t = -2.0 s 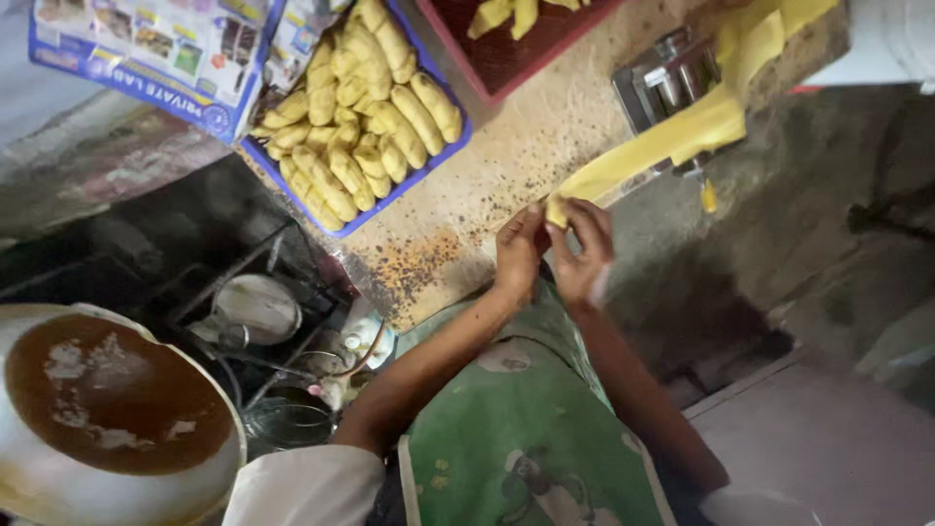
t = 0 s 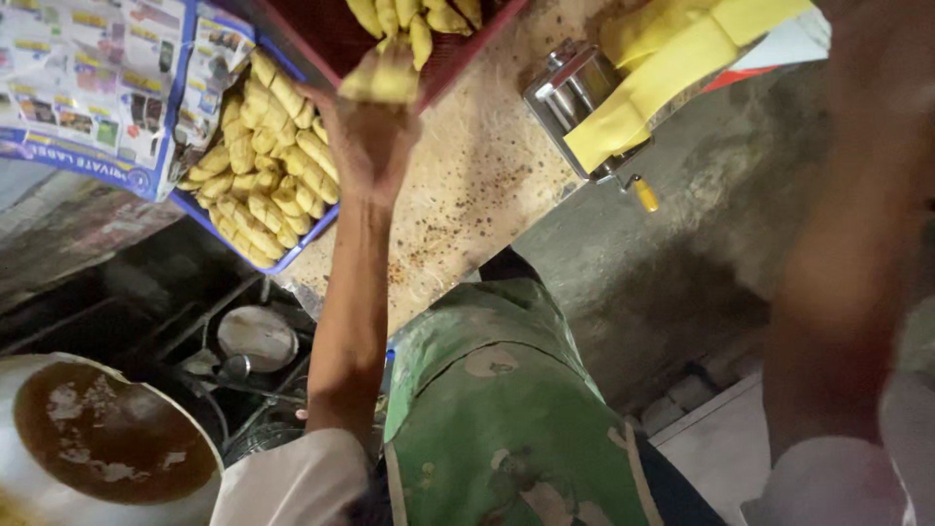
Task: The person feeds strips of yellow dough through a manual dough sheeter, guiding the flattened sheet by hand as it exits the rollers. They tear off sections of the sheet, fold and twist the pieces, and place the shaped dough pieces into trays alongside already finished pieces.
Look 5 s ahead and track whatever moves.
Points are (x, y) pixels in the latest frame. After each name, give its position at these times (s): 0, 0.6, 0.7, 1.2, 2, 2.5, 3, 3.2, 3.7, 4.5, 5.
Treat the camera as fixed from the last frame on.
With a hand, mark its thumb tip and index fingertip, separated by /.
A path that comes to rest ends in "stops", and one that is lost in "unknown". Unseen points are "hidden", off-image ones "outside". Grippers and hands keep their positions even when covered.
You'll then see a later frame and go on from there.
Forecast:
long yellow dough strip: hidden (562, 167) (566, 166) (517, 204) (539, 183) (540, 194) (541, 199) (543, 193) (563, 174) (599, 145) (562, 159)
peeled banana piece: hidden hidden hidden hidden (436, 276) (445, 293) (456, 275) (464, 270) (463, 267) hidden hidden
left hand: (356, 86)/(379, 114) (506, 243)/(501, 209) (499, 248)/(496, 223) (462, 258)/(468, 248) (422, 272)/(445, 271) (435, 297)/(442, 262) (456, 255)/(458, 271) (463, 249)/(478, 246) (476, 229)/(475, 242) (559, 201)/(563, 182) (521, 209)/(507, 175)

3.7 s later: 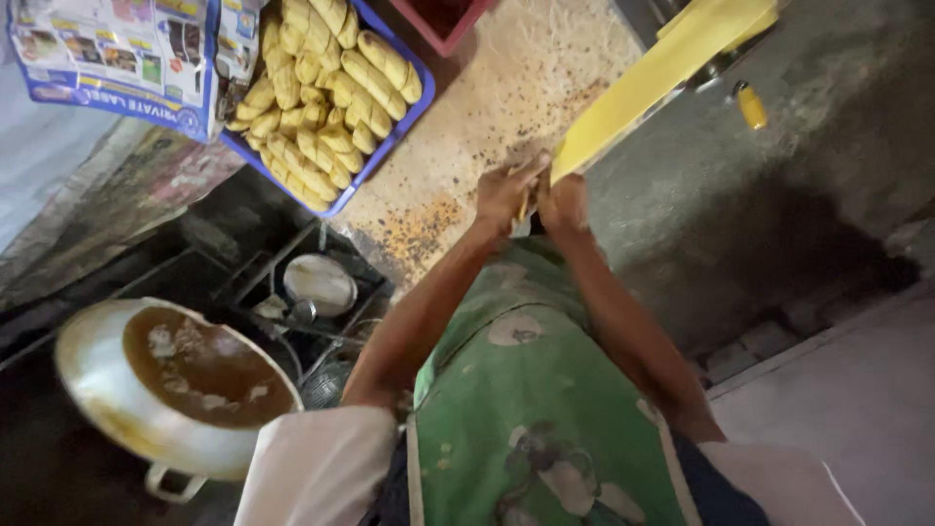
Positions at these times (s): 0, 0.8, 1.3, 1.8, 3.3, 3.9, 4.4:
long yellow dough strip: (650, 80) (705, 34) (658, 53) (662, 53) (686, 41) (704, 22) outside
peeled banana piece: hidden hidden hidden (343, 108) (586, 128) (603, 107) outside
left hand: (541, 157)/(539, 173) (645, 115)/(649, 90) (600, 125)/(583, 84) (583, 126)/(566, 109) (603, 111)/(573, 147) (640, 62)/(621, 85) (498, 15)/(497, 19)
right hand: (544, 161)/(540, 175) (436, 133)/(422, 115) (346, 102)/(323, 98) (380, 129)/(360, 106) (609, 122)/(601, 113) (653, 32)/(636, 50) outside

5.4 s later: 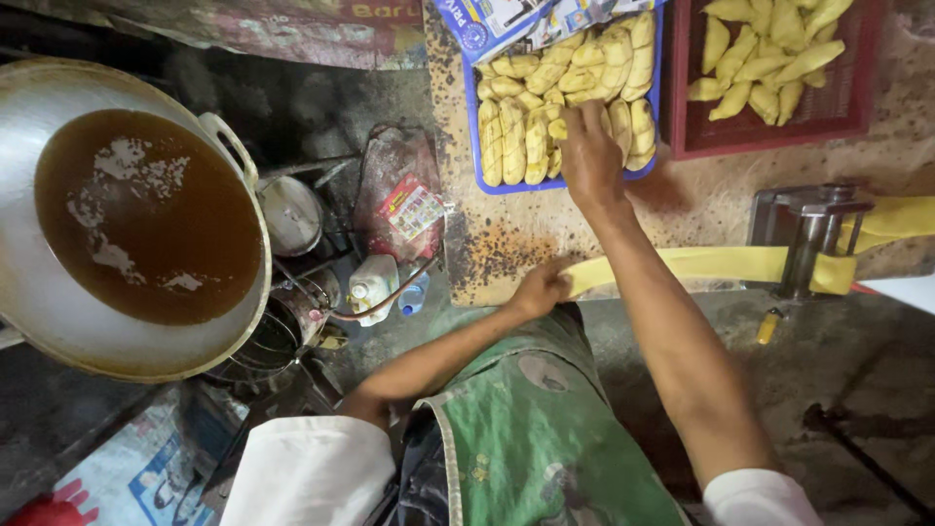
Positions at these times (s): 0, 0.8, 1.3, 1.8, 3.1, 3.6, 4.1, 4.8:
long yellow dough strip: (701, 263) (667, 277) (662, 289) (675, 289) (751, 271) (728, 275) (703, 279) (717, 281)
peeled banana piece: (560, 130) (546, 305) (541, 320) (566, 311) hidden hidden hidden hidden
peeled banana piece: hidden hidden hidden hidden hidden (677, 292) (605, 294) (634, 296)
left hand: (575, 276)/(577, 269) (527, 288)/(537, 296) (558, 316)/(547, 311) (579, 304)/(579, 300) (647, 281)/(657, 263) (623, 273)/(629, 278) (595, 294)/(605, 266) (657, 290)/(631, 291)
right hand: (573, 140)/(576, 111) (550, 312)/(560, 302) (559, 317)/(546, 306) (581, 305)/(551, 308) (583, 156)/(570, 146) (666, 289)/(680, 273) (621, 303)/(614, 293) (659, 298)/(645, 294)

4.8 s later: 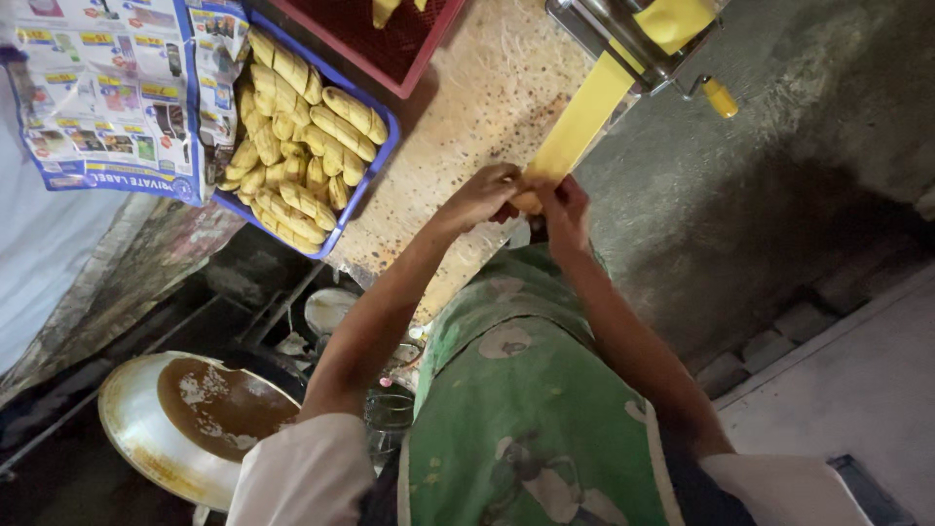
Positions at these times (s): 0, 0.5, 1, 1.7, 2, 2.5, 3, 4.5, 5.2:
long yellow dough strip: (587, 114) (591, 102) (596, 90) outside outside outside outside outside outside
sheeter crank with yellow grip: (719, 98) (719, 98) (719, 98) (719, 98) (725, 86) (750, 98) (671, 110) (619, 168) (646, 139)
peeled banana piece: (526, 200) (539, 173) (523, 173) hidden hidden hidden hidden hidden hidden
left hand: (533, 181)/(523, 196) (539, 149)/(544, 140) (530, 126)/(536, 143) outside outside outside outside outside outside
right hand: (548, 182)/(540, 185) (547, 147)/(531, 173) (552, 125)/(538, 144) (689, 140)/(679, 139) (733, 95)/(748, 79) (715, 144)/(705, 114) (674, 136)/(661, 110) (656, 177)/(638, 161) (656, 156)/(642, 139)

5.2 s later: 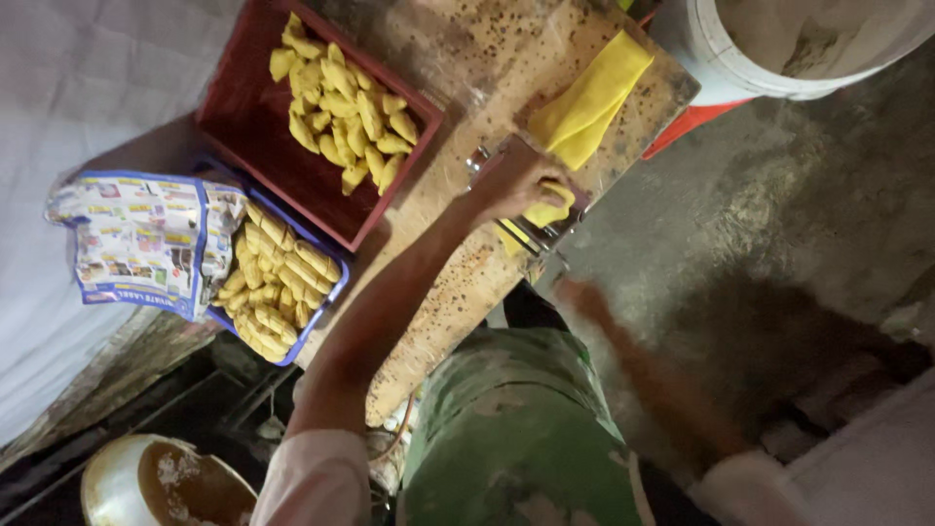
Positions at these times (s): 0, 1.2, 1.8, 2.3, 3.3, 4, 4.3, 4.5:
long yellow dough strip: (546, 207) (522, 221) (517, 223) (451, 319) (502, 213) (527, 211) (505, 226) (494, 225)
sheeter crank with yellow grip: (564, 285) (583, 362) (669, 235) stops
left hand: (565, 208)/(568, 184) (511, 231)/(507, 215) (539, 220)/(527, 188) (391, 397)/(400, 370) (477, 247)/(484, 239) (493, 272)/(495, 235) (466, 291)/(462, 277) (451, 313)/(448, 308)
right hand: (573, 299)/(563, 282) (581, 334)/(569, 323) (655, 255)/(652, 239) (462, 340)/(451, 339) (521, 179)/(547, 140) (465, 241)/(469, 203) (327, 287)/(318, 270) (270, 303)/(264, 283)

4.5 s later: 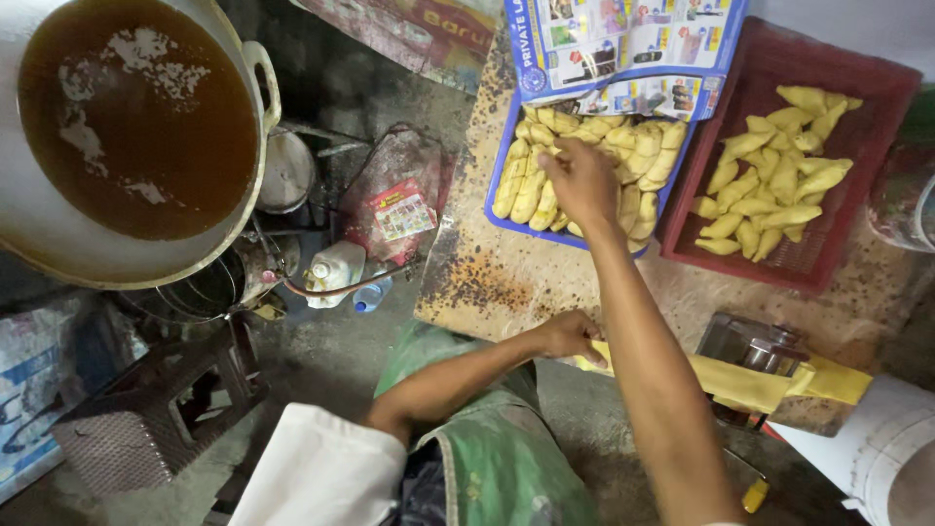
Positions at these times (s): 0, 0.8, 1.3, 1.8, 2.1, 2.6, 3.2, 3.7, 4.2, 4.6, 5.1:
long yellow dough strip: (723, 380) (692, 370) (678, 375) (652, 377) (646, 376) (671, 382) (712, 395) (730, 390) (713, 381) (716, 385) (699, 385)
peeled banana piece: (552, 155) (620, 323) (549, 346) (519, 361) (522, 360) (526, 354) hidden hidden hidden hidden hidden
peeled banana piece: hidden hidden hidden hidden hidden hidden hidden (559, 180) (633, 213) (621, 366) (584, 358)
left hand: (609, 368)/(594, 350) (557, 323)/(556, 337) (531, 340)/(537, 333) (539, 362)/(527, 354) (548, 357)/(535, 357) (551, 360)/(547, 360) (685, 353)/(695, 333) (629, 384)/(645, 366) (622, 353)/(630, 341) (602, 344)/(608, 349) (574, 354)/(598, 331)
right hand: (546, 178)/(560, 159) (610, 316)/(617, 297) (547, 367)/(560, 358) (528, 369)/(526, 358) (536, 366)/(528, 358) (559, 360)/(543, 356) (593, 374)/(564, 376) (548, 196)/(567, 165) (609, 240)/(638, 210) (610, 367)/(634, 356) (600, 365)/(592, 355)

